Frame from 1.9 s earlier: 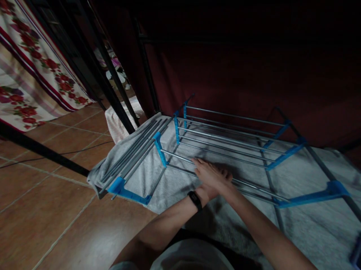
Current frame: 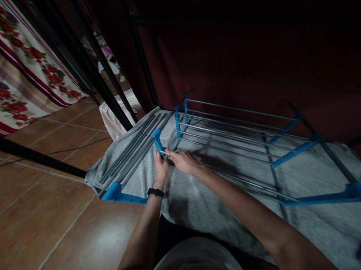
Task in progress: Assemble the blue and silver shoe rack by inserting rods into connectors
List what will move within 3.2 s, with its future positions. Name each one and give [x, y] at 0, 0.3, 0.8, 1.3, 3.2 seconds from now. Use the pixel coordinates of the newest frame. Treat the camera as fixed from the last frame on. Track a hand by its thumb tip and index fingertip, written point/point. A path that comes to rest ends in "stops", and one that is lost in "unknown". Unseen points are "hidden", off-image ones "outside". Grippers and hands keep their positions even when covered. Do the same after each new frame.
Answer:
left hand: [167, 155]/[166, 151] [167, 156]/[165, 150] [169, 159]/[166, 151] [168, 160]/[167, 156] [171, 161]/[169, 159]
right hand: [171, 159]/[165, 151] [173, 160]/[166, 152] [174, 161]/[169, 154] [174, 163]/[168, 155] [164, 159]/[167, 160]

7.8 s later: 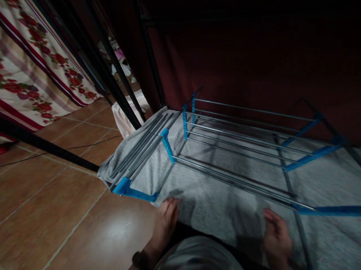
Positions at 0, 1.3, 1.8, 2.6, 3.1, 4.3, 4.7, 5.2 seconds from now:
blue and silver shoe rack: [234, 153] [225, 154] [225, 154] [226, 154] [226, 154] hidden [229, 154] [229, 155]
left hand: [175, 208]/[179, 201] [156, 203]/[156, 198] [156, 204]/[156, 200] [158, 203]/[157, 199] [158, 201]/[157, 196] [142, 200]/[141, 189] [127, 189]/[150, 188] [128, 193]/[149, 191]
right hand: [267, 220]/[265, 212] [178, 165]/[174, 163] stops

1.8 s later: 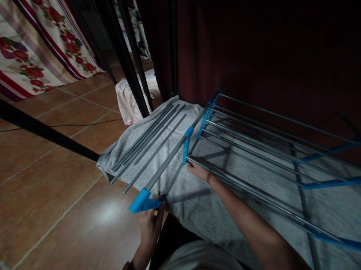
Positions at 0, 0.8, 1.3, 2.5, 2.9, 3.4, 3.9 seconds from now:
blue and silver shoe rack: [244, 160] [245, 161] [244, 161] hidden [250, 163] [250, 163] [253, 164]
left hand: [164, 206]/[163, 201] [167, 205]/[165, 200] [167, 203]/[164, 196] [155, 206]/[151, 189] [143, 197]/[166, 194] [143, 199]/[164, 196] [132, 205]/[160, 190]

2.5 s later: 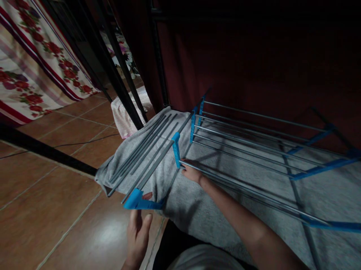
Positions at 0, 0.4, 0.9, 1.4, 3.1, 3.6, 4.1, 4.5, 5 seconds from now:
left hand: [150, 211]/[147, 196] [137, 201]/[160, 198] [137, 204]/[158, 200] [126, 209]/[154, 194] [183, 182]/[177, 172] [180, 172]/[176, 168] [178, 172]/[176, 171] [177, 173]/[176, 171] [177, 175]/[176, 174]

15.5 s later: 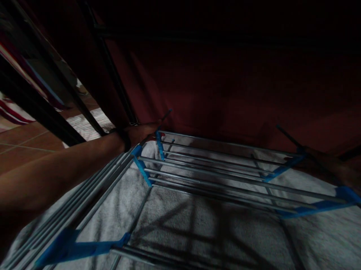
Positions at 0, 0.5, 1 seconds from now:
blue and silver shoe rack: hidden [215, 213] [217, 223]

